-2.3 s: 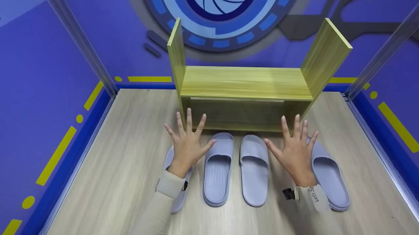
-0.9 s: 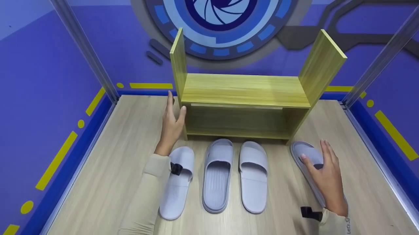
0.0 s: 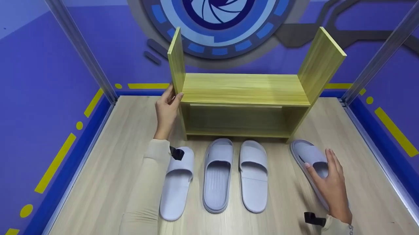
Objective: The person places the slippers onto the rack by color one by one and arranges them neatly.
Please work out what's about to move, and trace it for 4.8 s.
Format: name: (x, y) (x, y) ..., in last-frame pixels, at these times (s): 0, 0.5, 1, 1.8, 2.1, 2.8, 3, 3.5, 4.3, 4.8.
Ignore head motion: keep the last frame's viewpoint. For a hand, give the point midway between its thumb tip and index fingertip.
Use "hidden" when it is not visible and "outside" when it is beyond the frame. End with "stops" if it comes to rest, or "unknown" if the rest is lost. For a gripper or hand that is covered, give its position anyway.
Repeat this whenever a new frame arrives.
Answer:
right hand: (319, 159) (329, 169) (334, 181) (332, 190) (331, 192) (329, 194) (330, 193) (333, 192) (335, 189) (337, 186)

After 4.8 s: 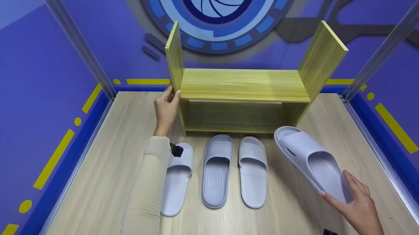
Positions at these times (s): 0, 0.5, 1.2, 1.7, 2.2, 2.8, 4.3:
lavender thick-soled slipper: (315, 166) (317, 161) (319, 146) (308, 126) (301, 109) (290, 93) (277, 78)
right hand: (336, 183) (339, 179) (341, 165) (326, 144) (316, 128) (302, 114) (286, 94)

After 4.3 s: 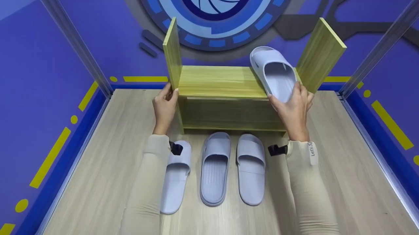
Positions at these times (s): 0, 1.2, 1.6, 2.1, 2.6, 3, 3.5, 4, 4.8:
right hand: (284, 91) (284, 88) (285, 89) (290, 88) (291, 98) (276, 121) (252, 152) (233, 173) (220, 189)

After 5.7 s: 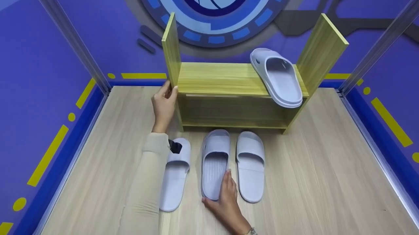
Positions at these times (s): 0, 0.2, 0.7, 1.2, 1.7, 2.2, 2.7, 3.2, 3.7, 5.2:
lavender thick-soled slipper: (215, 165) (216, 165) (217, 165) (218, 164) (216, 164) (218, 165) (220, 163) (222, 154) (221, 135) (227, 78)
right hand: (218, 187) (220, 187) (221, 185) (225, 184) (225, 186) (228, 188) (233, 187) (235, 180) (235, 164) (234, 101)

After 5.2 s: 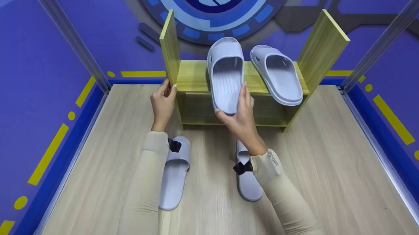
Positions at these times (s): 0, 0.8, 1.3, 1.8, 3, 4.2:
right hand: (233, 99) (228, 88) (226, 87) (226, 87) (225, 88) (239, 113)

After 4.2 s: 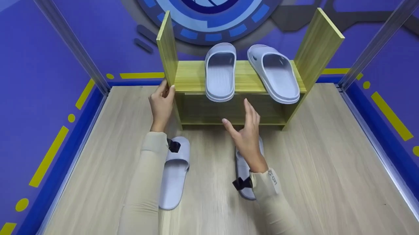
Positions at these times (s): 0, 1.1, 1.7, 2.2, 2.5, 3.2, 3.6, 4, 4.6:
right hand: (236, 112) (249, 152) (250, 165) (253, 173) stops

